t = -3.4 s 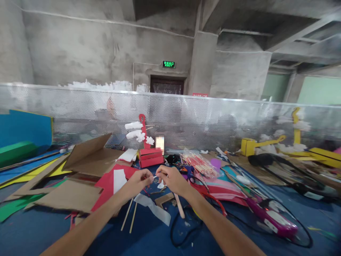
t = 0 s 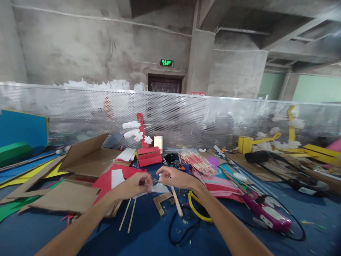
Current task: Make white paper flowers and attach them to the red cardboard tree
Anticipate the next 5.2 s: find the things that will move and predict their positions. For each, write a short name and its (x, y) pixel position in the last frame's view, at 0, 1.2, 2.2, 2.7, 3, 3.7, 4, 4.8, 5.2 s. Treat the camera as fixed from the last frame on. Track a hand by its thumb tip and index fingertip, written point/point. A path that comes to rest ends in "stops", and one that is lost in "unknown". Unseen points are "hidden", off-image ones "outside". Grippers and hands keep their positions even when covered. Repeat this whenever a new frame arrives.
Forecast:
left hand: (152, 188)/(151, 188) (153, 182)/(150, 184) (155, 181)/(151, 184) (154, 187)/(152, 189) (153, 188)/(151, 189) (154, 189)/(152, 192) (152, 193)/(152, 192) (156, 187)/(153, 184) (156, 187)/(154, 183)
right hand: (159, 180)/(157, 176) (156, 184)/(156, 179) (155, 192)/(153, 178) (157, 186)/(154, 187) (155, 187)/(154, 188) (155, 186)/(154, 188) (156, 185)/(154, 186) (158, 177)/(155, 174) (157, 175)/(155, 173)

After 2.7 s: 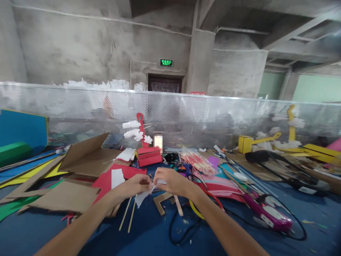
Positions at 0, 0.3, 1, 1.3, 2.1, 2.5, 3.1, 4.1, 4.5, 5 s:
white tissue paper strip: (148, 190) (147, 190) (152, 189) (153, 190) (153, 185) (153, 185) (154, 182) (149, 182) (146, 181) (148, 183)
left hand: (154, 187)/(152, 189) (153, 188)/(151, 189) (154, 189)/(152, 192) (152, 193)/(152, 192) (156, 187)/(153, 184) (156, 187)/(154, 183) (154, 183)/(153, 180) (154, 178)/(158, 177) (150, 171)/(150, 172) (151, 172)/(152, 170)
right hand: (157, 186)/(154, 187) (156, 187)/(154, 188) (156, 186)/(154, 188) (156, 185)/(154, 186) (158, 176)/(155, 174) (157, 175)/(155, 173) (158, 172)/(156, 170) (158, 179)/(153, 176) (151, 177)/(150, 177) (154, 179)/(152, 182)

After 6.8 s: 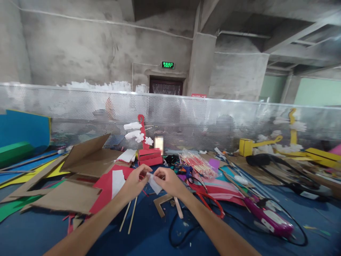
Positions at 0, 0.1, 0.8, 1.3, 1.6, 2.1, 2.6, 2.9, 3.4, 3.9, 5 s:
left hand: (150, 175)/(152, 172) (151, 175)/(152, 173) (151, 178)/(152, 181) (153, 179)/(151, 183) (155, 181)/(152, 184) (157, 182)/(153, 185) (156, 180)/(152, 185) (155, 178)/(152, 183) (154, 176)/(152, 181) stops
right hand: (155, 178)/(154, 179) (155, 178)/(154, 180) (155, 181)/(154, 178) (153, 189)/(153, 180) (157, 190)/(152, 184) (160, 186)/(155, 186) (155, 183)/(153, 183) (154, 178)/(153, 180) (154, 177)/(154, 178) (155, 175)/(155, 178) (157, 172)/(158, 182)

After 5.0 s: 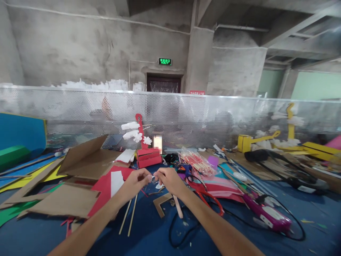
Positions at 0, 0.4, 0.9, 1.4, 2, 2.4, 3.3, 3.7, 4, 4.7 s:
white tissue paper strip: (153, 177) (151, 175) (152, 176) (152, 177) (153, 177) (153, 178) (152, 179) (152, 179) (152, 178) (147, 193)
left hand: (153, 176)/(151, 180) (152, 175)/(149, 180) (153, 176)/(150, 180) (153, 178)/(151, 183) (153, 178)/(150, 182) (152, 178)/(149, 182) (152, 180)/(149, 184) (153, 179)/(151, 184) (151, 179)/(149, 183) (149, 184)/(148, 188)
right hand: (155, 172)/(156, 182) (155, 174)/(155, 174) (154, 174)/(155, 178) (153, 177)/(154, 180) (157, 172)/(160, 178) (156, 175)/(157, 176) (154, 179)/(154, 180) (155, 174)/(157, 181) (155, 178)/(154, 178) (165, 168)/(164, 172)

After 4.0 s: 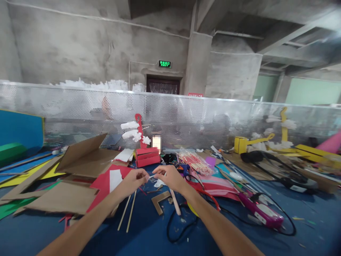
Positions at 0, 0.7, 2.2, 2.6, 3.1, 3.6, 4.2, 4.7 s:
white tissue paper strip: (151, 176) (146, 191) stops
bunch of white paper petals: hidden hidden (163, 165) (163, 168) (163, 167) (163, 169) (166, 174) (163, 169)
left hand: (150, 177)/(148, 181) (148, 182)/(147, 186) (162, 165)/(164, 166) (162, 170)/(162, 171) (162, 169)/(162, 170) (162, 171)/(162, 168) (160, 177)/(162, 178) (162, 172)/(160, 171)
right hand: (155, 176)/(153, 176) (164, 167)/(163, 170) (168, 170)/(165, 171) (165, 172)/(165, 169) (167, 166)/(165, 169) (166, 173)/(165, 174) (171, 175)/(170, 175) (167, 174)/(167, 174)

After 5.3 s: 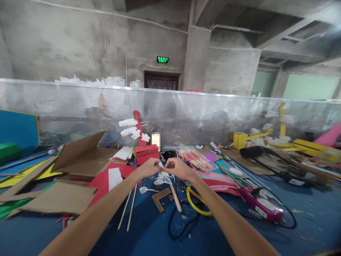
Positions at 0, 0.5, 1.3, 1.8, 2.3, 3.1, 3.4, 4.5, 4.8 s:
left hand: (162, 169)/(161, 170) (161, 174)/(162, 169) (164, 167)/(159, 165) (166, 166)/(162, 161) (165, 168)/(162, 162) (163, 178)/(161, 175) (160, 179)/(162, 175) (164, 172)/(163, 168) (165, 166)/(164, 165)
right hand: (165, 171)/(166, 170) (166, 168)/(167, 167) (166, 166)/(167, 163) (164, 166)/(165, 165) (165, 165)/(167, 164) (166, 165)/(167, 163) (167, 165)/(167, 163) (164, 169)/(164, 168) (162, 166)/(164, 165)

